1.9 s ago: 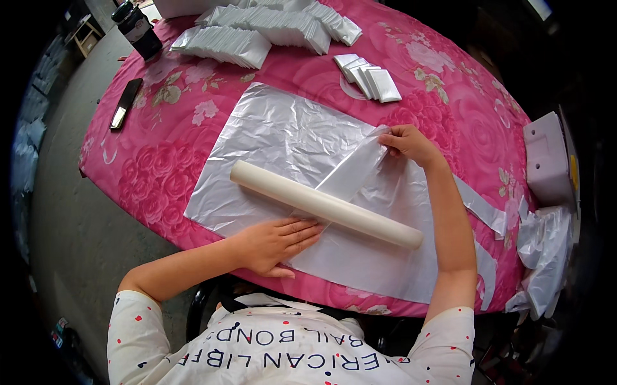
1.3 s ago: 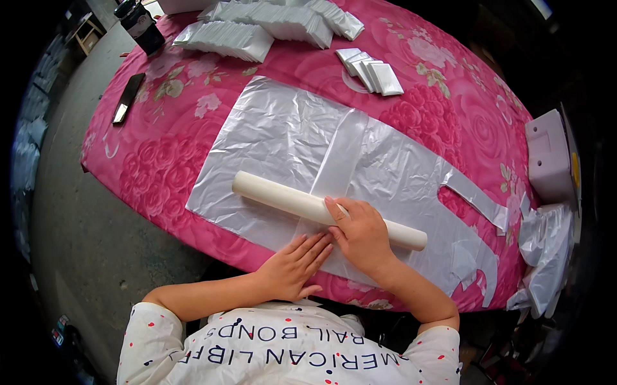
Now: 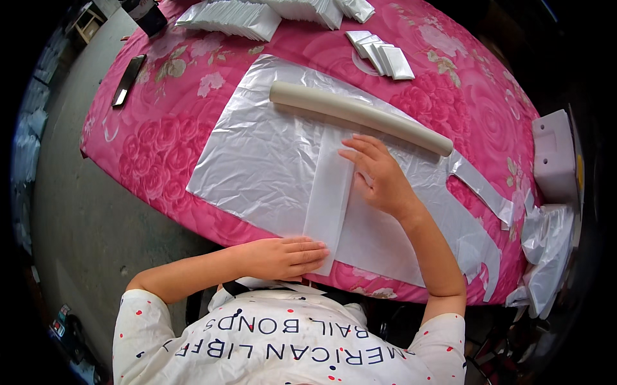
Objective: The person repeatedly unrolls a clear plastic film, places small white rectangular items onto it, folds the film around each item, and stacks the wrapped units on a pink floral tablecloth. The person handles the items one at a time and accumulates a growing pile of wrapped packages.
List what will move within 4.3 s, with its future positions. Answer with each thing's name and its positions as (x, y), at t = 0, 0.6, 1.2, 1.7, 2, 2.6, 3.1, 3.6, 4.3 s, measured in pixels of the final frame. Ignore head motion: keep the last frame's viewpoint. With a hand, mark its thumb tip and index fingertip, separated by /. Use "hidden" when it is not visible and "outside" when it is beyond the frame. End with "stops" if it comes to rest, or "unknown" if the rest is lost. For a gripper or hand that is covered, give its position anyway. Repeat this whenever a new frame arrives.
folded translucent plastic apron: (331, 193) (331, 195) (335, 177) (339, 164) (338, 163) (336, 173) (320, 192) (315, 171) (318, 171)
left hand: (299, 275)/(322, 262) (297, 257)/(318, 242) (312, 209)/(315, 181) (334, 229)/(333, 182) (330, 217)/(332, 178) (313, 206)/(327, 187) (300, 219)/(314, 199) (303, 184)/(287, 149) (337, 211)/(317, 156)
right hand: (360, 177)/(342, 151) (343, 227)/(328, 205) (346, 201)/(344, 198) (345, 189)/(350, 188) (344, 198)/(346, 167) (352, 188)/(339, 173) (338, 211)/(329, 200) (327, 174)/(338, 188) (329, 177)/(338, 189)

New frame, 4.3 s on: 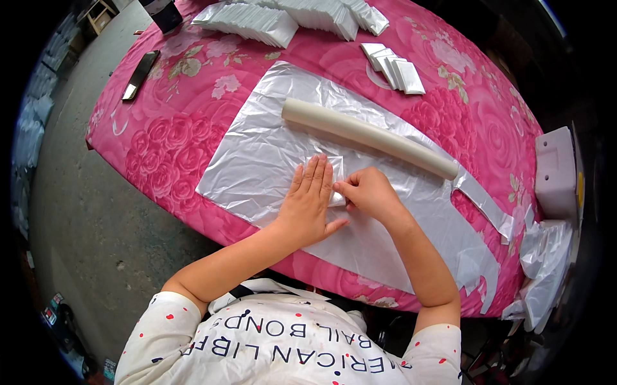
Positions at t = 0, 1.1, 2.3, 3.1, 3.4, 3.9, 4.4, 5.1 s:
folded translucent plastic apron: (329, 180) (255, 212) (426, 94) stops
stack of flat plastic aprons: (349, 166) (349, 166) (349, 166) (349, 166) (349, 166) (349, 166) (349, 166) (342, 186)
left hand: (344, 220)/(327, 165) (246, 258)/(254, 258) unknown
right hand: (338, 186)/(346, 198) (238, 240)/(241, 202) (416, 116)/(427, 102) unknown

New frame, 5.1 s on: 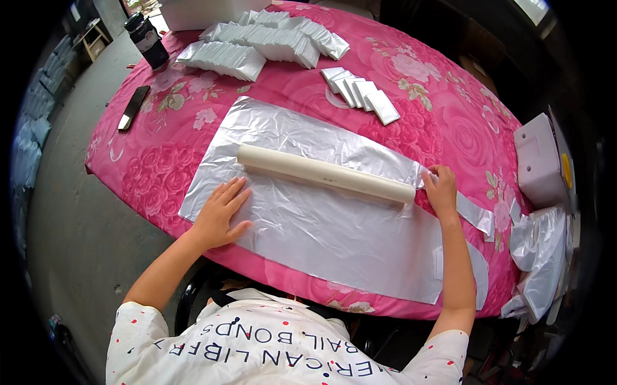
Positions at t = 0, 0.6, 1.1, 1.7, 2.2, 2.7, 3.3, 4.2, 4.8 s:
white plastic tube: (326, 173) (326, 173) (326, 173) (326, 173) (326, 173) (326, 173) (318, 167) (375, 244) (378, 247)
translucent plastic apron: hidden hidden hidden hidden hidden hidden hidden (333, 195) (344, 206)
stack of flat plastic aprons: (313, 202) (311, 202) (327, 201) (354, 199) (425, 253) stops
left hand: (245, 220)/(242, 189) (241, 112)/(227, 105) (218, 111)/(211, 114) (205, 109)/(203, 102) (226, 194)/(228, 165) (225, 192)/(229, 168) (336, 186)/(354, 167) (355, 276)/(371, 280) (379, 276)/(390, 265)
right hand: (424, 175)/(431, 172) (416, 179)/(424, 173) (458, 208)/(458, 199) (482, 209)/(494, 198) (380, 259)/(403, 232) (472, 274)/(487, 274) (412, 251)/(429, 229) (472, 271)/(479, 269) (414, 275)/(428, 256)

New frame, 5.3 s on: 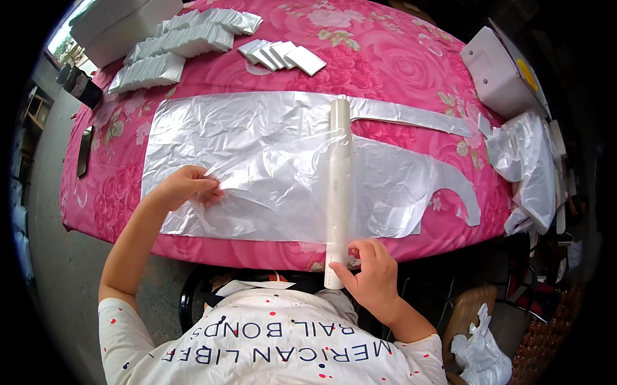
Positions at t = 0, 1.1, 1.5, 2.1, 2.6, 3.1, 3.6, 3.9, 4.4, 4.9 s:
white plastic tube: (338, 193) (341, 196) (338, 195) (340, 195) (340, 195) (338, 193) (330, 194) (259, 187) (184, 185) (164, 180)
translucent plastic apron: (270, 168) (263, 164) (262, 164) (259, 165) (256, 160) (246, 161) (244, 164) (219, 165) (178, 170) (161, 168)
left hand: (218, 184)/(221, 187) (324, 203)/(327, 170) (324, 203)/(324, 170) (321, 204)/(323, 171) (330, 201)/(326, 170) (302, 133)/(302, 115) (296, 97)/(299, 104) (199, 119)/(214, 118) (135, 242)/(149, 231) (176, 255)/(155, 230)
right hand: (331, 267)/(350, 248) (328, 276)/(344, 271) (337, 148)/(348, 169) (466, 89)/(458, 77) (194, 154)/(196, 136) (327, 195)/(326, 164) (330, 215)/(325, 180) (217, 268)/(198, 235) (178, 203)/(166, 174) (151, 181)/(154, 142)

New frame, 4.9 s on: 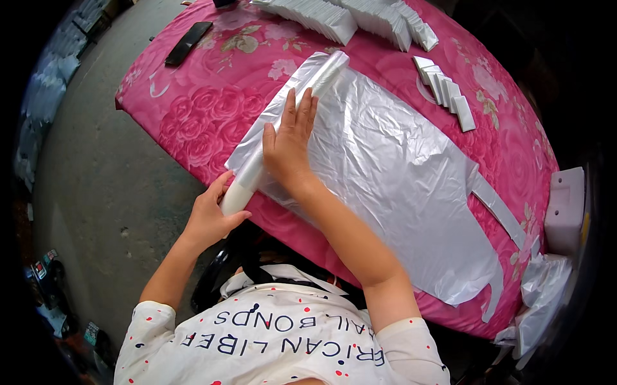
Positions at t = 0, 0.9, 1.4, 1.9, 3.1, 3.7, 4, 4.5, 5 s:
white plastic tube: (281, 133) (346, 202) (323, 221) (318, 230) (368, 198) (459, 180) (378, 225) (419, 128) (418, 131)
translucent plastic apron: (289, 120) (367, 193) (344, 209) (394, 192) (396, 176) (384, 188) (375, 190) (372, 198) (375, 200)
left hand: (251, 216)/(237, 175) (298, 249)/(307, 245) (276, 270)/(290, 264) (249, 283)/(267, 275) (346, 279)/(365, 231) (336, 280)/(369, 240) (326, 272)/(359, 249) (321, 268)/(348, 256) (335, 255)/(362, 229)
right hand: (267, 125)/(297, 90) (412, 142)/(408, 136) (407, 167)/(402, 171) (456, 165)/(454, 168) (428, 162)/(432, 150) (458, 208)/(470, 189) (400, 242)/(402, 216) (421, 159)/(420, 134) (376, 234)/(371, 215)

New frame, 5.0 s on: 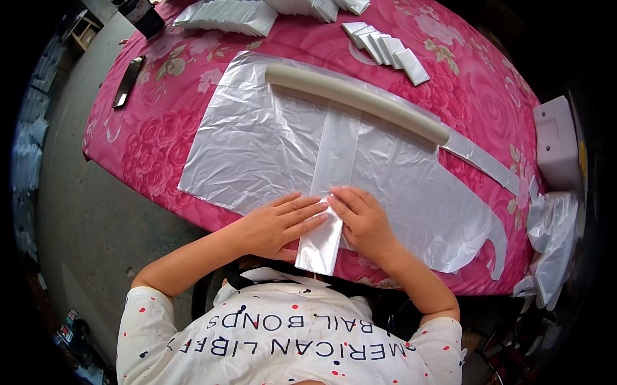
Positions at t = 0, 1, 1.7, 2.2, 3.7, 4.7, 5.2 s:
translucent plastic apron: (331, 183) (340, 154) (338, 158) (328, 176) (330, 163) (313, 161) (418, 68)
left hand: (303, 249)/(322, 217) (335, 226)/(330, 172) (318, 196)/(323, 184) (316, 214)/(323, 184) (339, 196)/(318, 138) (249, 248)/(250, 237) (267, 251)/(272, 239)
right hand: (342, 218)/(330, 199) (342, 171)/(349, 183) (356, 175)/(345, 157) (347, 191)/(342, 184) (355, 182)/(364, 167) (331, 158)/(333, 151) (415, 75)/(425, 66)

